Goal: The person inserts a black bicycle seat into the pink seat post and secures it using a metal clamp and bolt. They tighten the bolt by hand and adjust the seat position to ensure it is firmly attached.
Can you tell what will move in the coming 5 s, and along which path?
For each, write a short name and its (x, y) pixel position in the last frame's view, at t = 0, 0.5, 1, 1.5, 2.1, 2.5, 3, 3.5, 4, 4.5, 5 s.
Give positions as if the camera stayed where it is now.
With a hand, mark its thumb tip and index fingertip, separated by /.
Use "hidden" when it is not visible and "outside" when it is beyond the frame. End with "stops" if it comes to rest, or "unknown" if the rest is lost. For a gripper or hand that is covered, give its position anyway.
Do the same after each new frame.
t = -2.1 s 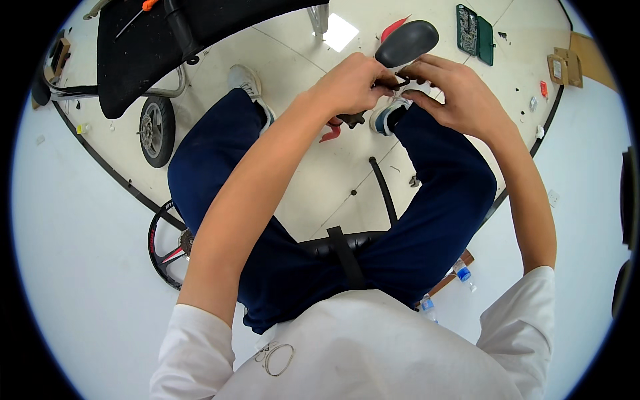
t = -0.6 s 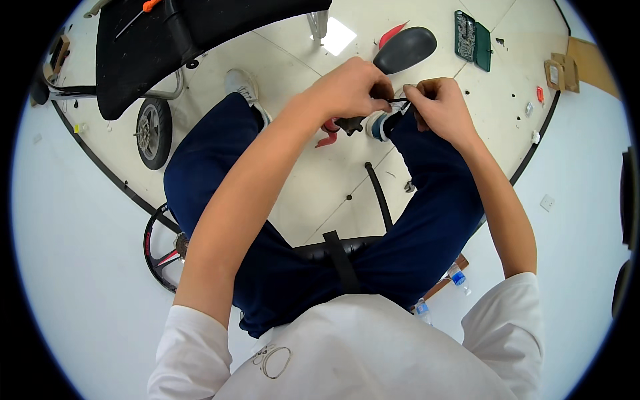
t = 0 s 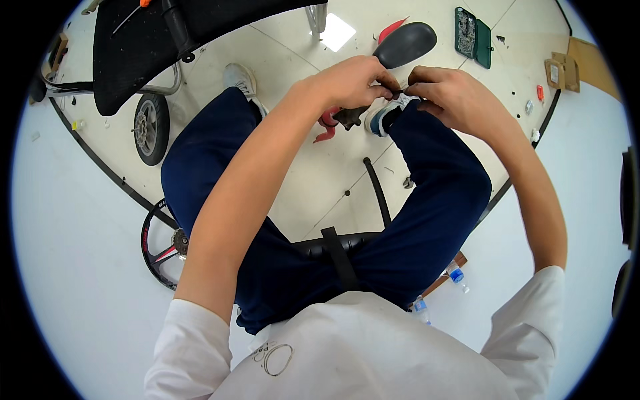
black L-shaped hex key: (402, 92) (397, 95) (398, 92) (401, 86) (401, 90) (404, 91) (397, 87) (399, 89) (401, 90) (392, 96) (390, 101)
left hand: (387, 97)/(396, 95) (381, 102)/(385, 96) (378, 98)/(389, 95) (383, 97)/(390, 93) (381, 98)/(387, 96) (390, 101)/(395, 97) (386, 96)/(390, 88) (387, 98)/(393, 93) (388, 97)/(394, 96) (316, 119)/(316, 94) (332, 139)/(327, 121)
right hand: (427, 105)/(411, 93) (401, 85)/(391, 72) (411, 102)/(398, 88) (417, 82)/(410, 93) (404, 70)/(413, 89) (414, 94)/(417, 86) (404, 81)/(401, 101) (419, 104)/(407, 85) (400, 70)/(412, 89) (410, 93)/(410, 79) (418, 95)/(406, 81)

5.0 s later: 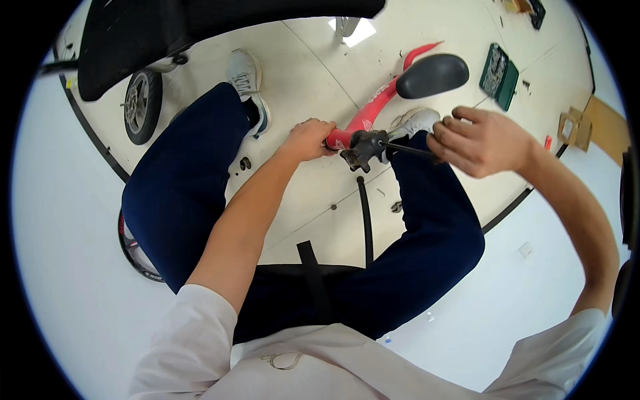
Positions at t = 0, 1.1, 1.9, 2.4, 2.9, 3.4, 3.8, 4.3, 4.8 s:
pink bicycle frame with black seat: (374, 108) (371, 103) (367, 99) (351, 95) (362, 96) (378, 105) (376, 107) (371, 112) (371, 108)
black L-shaped hex key: (410, 150) (399, 139) (383, 122) hidden hidden hidden hidden hidden (377, 118)
left hand: (331, 155)/(331, 134) (327, 152)/(324, 133) (333, 145)/(328, 132) (322, 131)/(313, 127) (324, 131)/(321, 118) (335, 151)/(339, 131) (338, 144)/(342, 130) (333, 145)/(338, 128) (340, 144)/(342, 126)
right hand: (442, 151)/(435, 135) (415, 134)/(414, 149) (378, 113)/(374, 120) (366, 79)/(354, 88) (375, 81)/(360, 86) (388, 87)/(377, 93) (386, 89)/(372, 97) (383, 93)/(366, 98) (393, 104)/(376, 111)

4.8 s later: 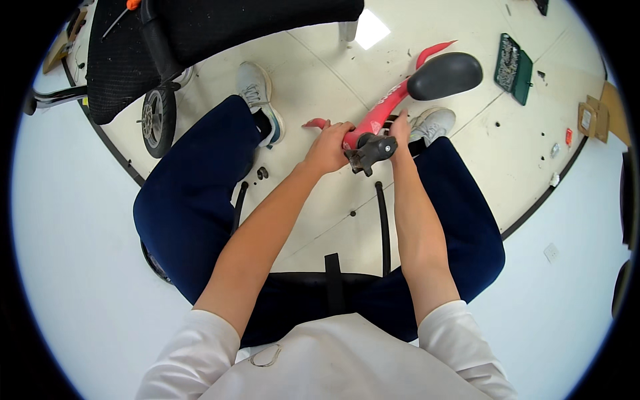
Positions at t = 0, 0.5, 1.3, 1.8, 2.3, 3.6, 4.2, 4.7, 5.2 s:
pink bicycle frame with black seat: (381, 112) (386, 107) (385, 111) (384, 112) (384, 114) (383, 114) (381, 114) (380, 110) (382, 93)
black L-shaped hex key: (390, 121) (414, 158) (408, 151) (409, 149) (411, 147) (392, 211) (381, 106) (393, 131) (445, 136)
left hand: (353, 150)/(353, 132) (364, 147)/(357, 127) (366, 153)/(360, 131) (363, 155)/(360, 132) (365, 155)/(359, 133) (372, 148)/(364, 133) (368, 153)/(352, 142) (361, 120)/(379, 119) (362, 101)/(379, 104)
right hand: (405, 106)/(389, 113) (416, 148)/(418, 152) (408, 156)/(406, 146) (418, 152)/(410, 148) (412, 159)/(405, 150) (388, 189)/(358, 178) (361, 100)/(361, 114) (367, 67)/(386, 89) (468, 144)/(460, 148)

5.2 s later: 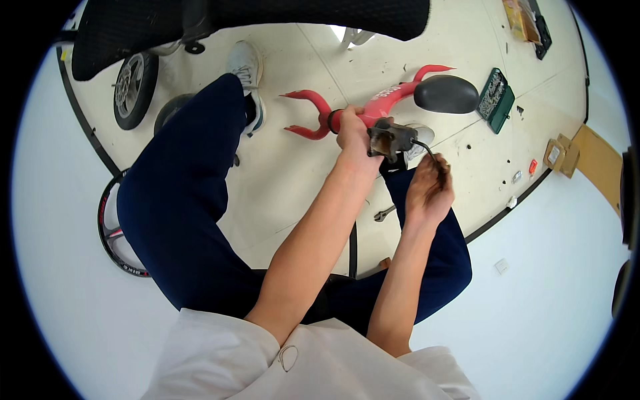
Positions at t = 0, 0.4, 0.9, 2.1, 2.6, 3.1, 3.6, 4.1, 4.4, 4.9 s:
pink bicycle frame with black seat: (381, 104) (380, 104) (374, 104) (361, 207) (367, 217) (363, 247) (369, 214) (370, 217) (376, 203) (382, 192)
black L-shaped hex key: (432, 156) (420, 158) (393, 185) (409, 323) (383, 306) (363, 300) (376, 320) (421, 259) (428, 238) (407, 225)
left hand: (361, 108)/(374, 113) (352, 105)/(370, 110) (351, 105)/(363, 112) (372, 188)/(335, 174) (386, 202)/(344, 182) (358, 277)/(415, 266) (353, 246)/(388, 238) (345, 252)/(382, 243) (367, 240)/(401, 228) (393, 236)/(419, 210)
right hand: (450, 166)/(444, 169) (422, 178)/(422, 177) (368, 226)/(390, 211) (399, 321)/(405, 331) (374, 294)/(416, 275) (374, 278)/(404, 259) (375, 318)/(402, 306) (424, 264)/(429, 234) (429, 245)/(454, 228) (394, 230)/(389, 226)

